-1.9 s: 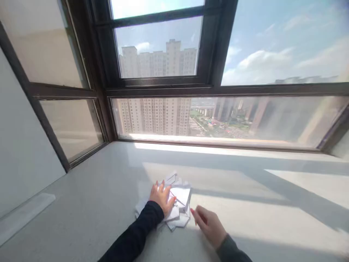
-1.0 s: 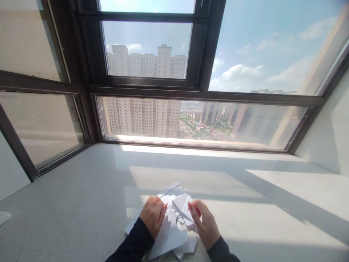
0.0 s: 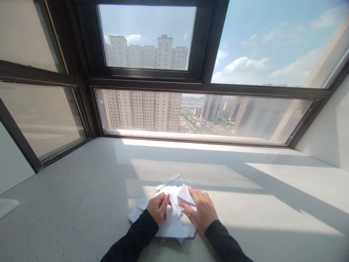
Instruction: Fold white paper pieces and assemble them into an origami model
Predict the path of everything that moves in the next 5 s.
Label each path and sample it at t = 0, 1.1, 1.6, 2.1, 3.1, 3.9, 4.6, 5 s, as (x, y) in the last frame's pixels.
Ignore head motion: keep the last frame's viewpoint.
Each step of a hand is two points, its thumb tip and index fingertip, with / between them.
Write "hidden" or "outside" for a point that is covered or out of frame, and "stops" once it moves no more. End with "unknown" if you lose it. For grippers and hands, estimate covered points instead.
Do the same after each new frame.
stack of folded paper triangles: (173, 226) (161, 198) (157, 193) (174, 207) (174, 212) (172, 211) (188, 214) (177, 231)
folded paper triangle: hidden (168, 232) (185, 206) hidden hidden hidden hidden hidden
left hand: (170, 195)/(170, 208) (155, 182)/(161, 185) (149, 180)/(155, 178) (172, 195)/(174, 186) (174, 196)/(179, 191) (169, 193)/(176, 190) (185, 220)/(189, 222) (189, 239)/(187, 260)
right hand: (186, 202)/(187, 191) (171, 225)/(179, 222) (196, 200)/(196, 210) (184, 202)/(189, 213) (180, 203)/(188, 201) (179, 203)/(181, 206) (193, 202)/(192, 204) (178, 224)/(175, 226)

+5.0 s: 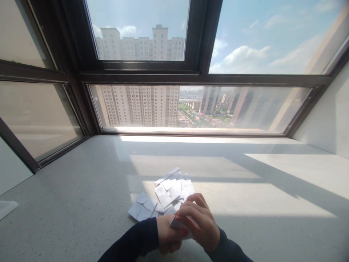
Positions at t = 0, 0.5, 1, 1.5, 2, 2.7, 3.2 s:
stack of folded paper triangles: (178, 223) (153, 178) (150, 178) (149, 176) (153, 179) (160, 184) (169, 201)
stack of folded paper squares: hidden (174, 190) (168, 195) (186, 171) (193, 179) stops
left hand: (190, 230)/(189, 249) (161, 180)/(166, 181) (159, 180)/(163, 183) (157, 178)/(161, 177) (161, 181)/(165, 184) (160, 179)/(173, 202) (177, 199)/(180, 221)
right hand: (178, 216)/(176, 218) (181, 199)/(180, 183) (178, 201)/(172, 190) (198, 182)/(193, 177) (179, 200)/(177, 195) (185, 199)/(179, 196) (184, 198)/(175, 191)

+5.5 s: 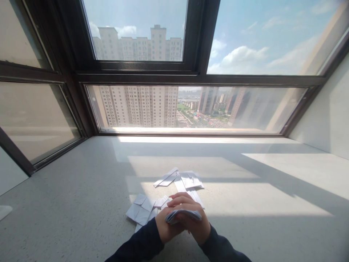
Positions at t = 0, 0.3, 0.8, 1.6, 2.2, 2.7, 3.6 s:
stack of folded paper triangles: (184, 215) (183, 217) (178, 216) (180, 191) (184, 186) (192, 178) (204, 167)
right hand: (175, 213)/(169, 214) (173, 218)/(168, 217) (168, 211)/(165, 217) (181, 194)/(179, 195) (187, 186)/(186, 187) unknown

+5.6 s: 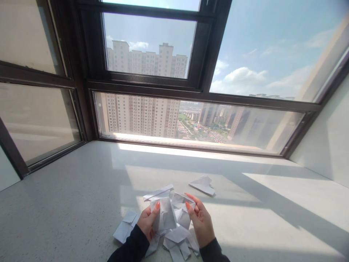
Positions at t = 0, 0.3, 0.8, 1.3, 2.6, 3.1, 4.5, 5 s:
stack of folded paper squares: (184, 202) (192, 202) (171, 226) (167, 227) (168, 224) (183, 206) (165, 227) (165, 229)
folded paper square: (164, 215) (161, 210) (157, 212) hidden hidden hidden hidden hidden
folded paper square: (125, 228) (125, 228) (125, 228) (125, 228) (125, 228) (132, 227) (159, 212) hidden
left hand: (160, 203)/(164, 202) (157, 199)/(161, 200) (165, 209)/(168, 207) (156, 199)/(176, 211) (169, 215)/(173, 220) (142, 231)/(143, 208) (164, 213)/(162, 196) (164, 227)/(177, 206)
right hand: (188, 204)/(186, 196) (199, 201)/(201, 190) (175, 216)/(173, 205) (175, 220)/(175, 202) (170, 222)/(172, 224) (187, 205)/(185, 210) (169, 224)/(167, 230) (171, 224)/(164, 232)

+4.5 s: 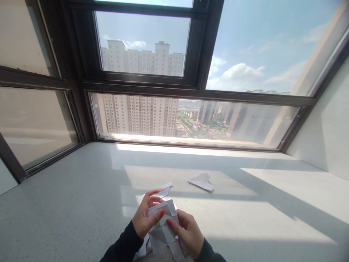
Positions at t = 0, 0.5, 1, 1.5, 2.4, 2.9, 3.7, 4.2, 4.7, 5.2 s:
stack of folded paper squares: (163, 224) (163, 226) (160, 225) (161, 220) (166, 216) (165, 216) (191, 200) (203, 200) stops
left hand: (163, 211)/(161, 194) (164, 224)/(176, 204) (160, 209)/(174, 205) (154, 201)/(171, 200) (164, 209)/(174, 208) (167, 211)/(172, 214) (168, 211)/(178, 222) (164, 207)/(176, 220) (161, 203)/(173, 215) (147, 195)/(155, 207)
right hand: (169, 221)/(167, 227) (171, 221)/(165, 229) (170, 221)/(160, 222) (166, 229)/(163, 228) (170, 219)/(169, 231) (170, 217)/(169, 229) (196, 195)/(200, 204) (208, 194)/(210, 201) (212, 192)/(215, 189) (167, 225)/(174, 207)

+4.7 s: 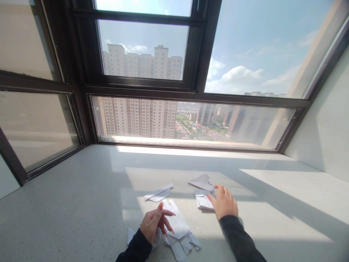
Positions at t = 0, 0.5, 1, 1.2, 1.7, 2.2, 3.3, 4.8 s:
folded paper boat: (176, 220) (171, 216) (171, 220) (171, 211) (168, 211) (167, 211) (167, 215) (140, 193)
folded paper boat: hidden hidden hidden hidden (174, 208) (185, 197) (171, 212) hidden
left hand: (162, 204)/(174, 215) (148, 196)/(156, 208) (157, 200)/(165, 213) (162, 205)/(164, 207) (166, 210)/(164, 212) (165, 208)/(160, 209) (169, 210)/(171, 206) (143, 193)/(144, 194)
right hand: (212, 193)/(215, 190) (168, 226)/(175, 208) (172, 231)/(170, 206) (177, 215)/(176, 202) (177, 210)/(180, 195) (188, 202)/(184, 209) (171, 221)/(170, 209) (160, 244)/(165, 228)

